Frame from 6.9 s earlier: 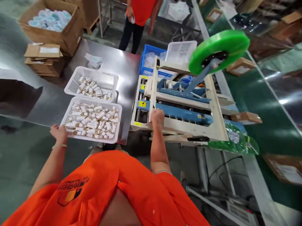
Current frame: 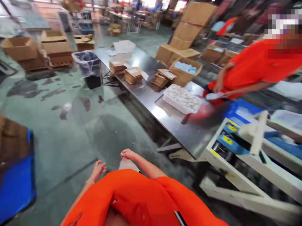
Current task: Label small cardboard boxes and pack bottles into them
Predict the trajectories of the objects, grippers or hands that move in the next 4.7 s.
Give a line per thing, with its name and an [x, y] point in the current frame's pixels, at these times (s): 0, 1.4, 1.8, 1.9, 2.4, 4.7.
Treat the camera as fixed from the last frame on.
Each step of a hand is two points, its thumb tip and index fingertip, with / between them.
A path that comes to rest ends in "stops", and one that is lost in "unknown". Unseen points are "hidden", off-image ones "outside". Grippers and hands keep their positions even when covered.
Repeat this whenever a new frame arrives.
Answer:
white plastic basket of small bottles: [182, 99] [182, 99] [182, 99] [182, 99] [182, 99] [182, 88]
stack of flattened cardboard boxes: [164, 78] [167, 79] [161, 84] [159, 85] [149, 95] [156, 101]
small labeled cardboard box: [167, 74] [170, 76] [163, 81] [162, 82] [150, 93] [158, 100]
left hand: [107, 163]/[103, 163] [160, 78]/[159, 80] unknown

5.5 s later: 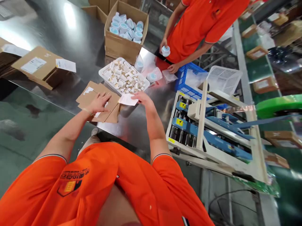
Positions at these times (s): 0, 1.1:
stack of flattened cardboard boxes: [99, 104] [71, 108]
small labeled cardboard box: [98, 102] [72, 106]
white printed paper slip: [128, 99] [40, 90]
left hand: [112, 111]/[111, 96] [23, 96]/[25, 98]
right hand: [125, 97]/[129, 98] [27, 83]/[28, 74]

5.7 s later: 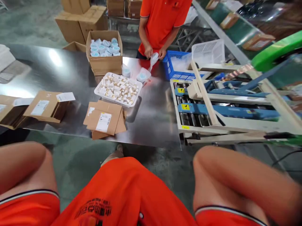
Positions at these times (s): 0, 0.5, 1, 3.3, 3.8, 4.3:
small labeled cardboard box: [103, 117] [103, 117] [104, 112] [149, 122] [143, 118] [141, 121]

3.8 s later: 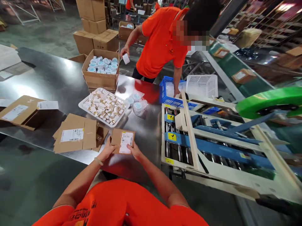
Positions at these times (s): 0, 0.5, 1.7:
left hand: [118, 146]/[115, 133] [115, 149]/[123, 141] [111, 148]/[121, 138]

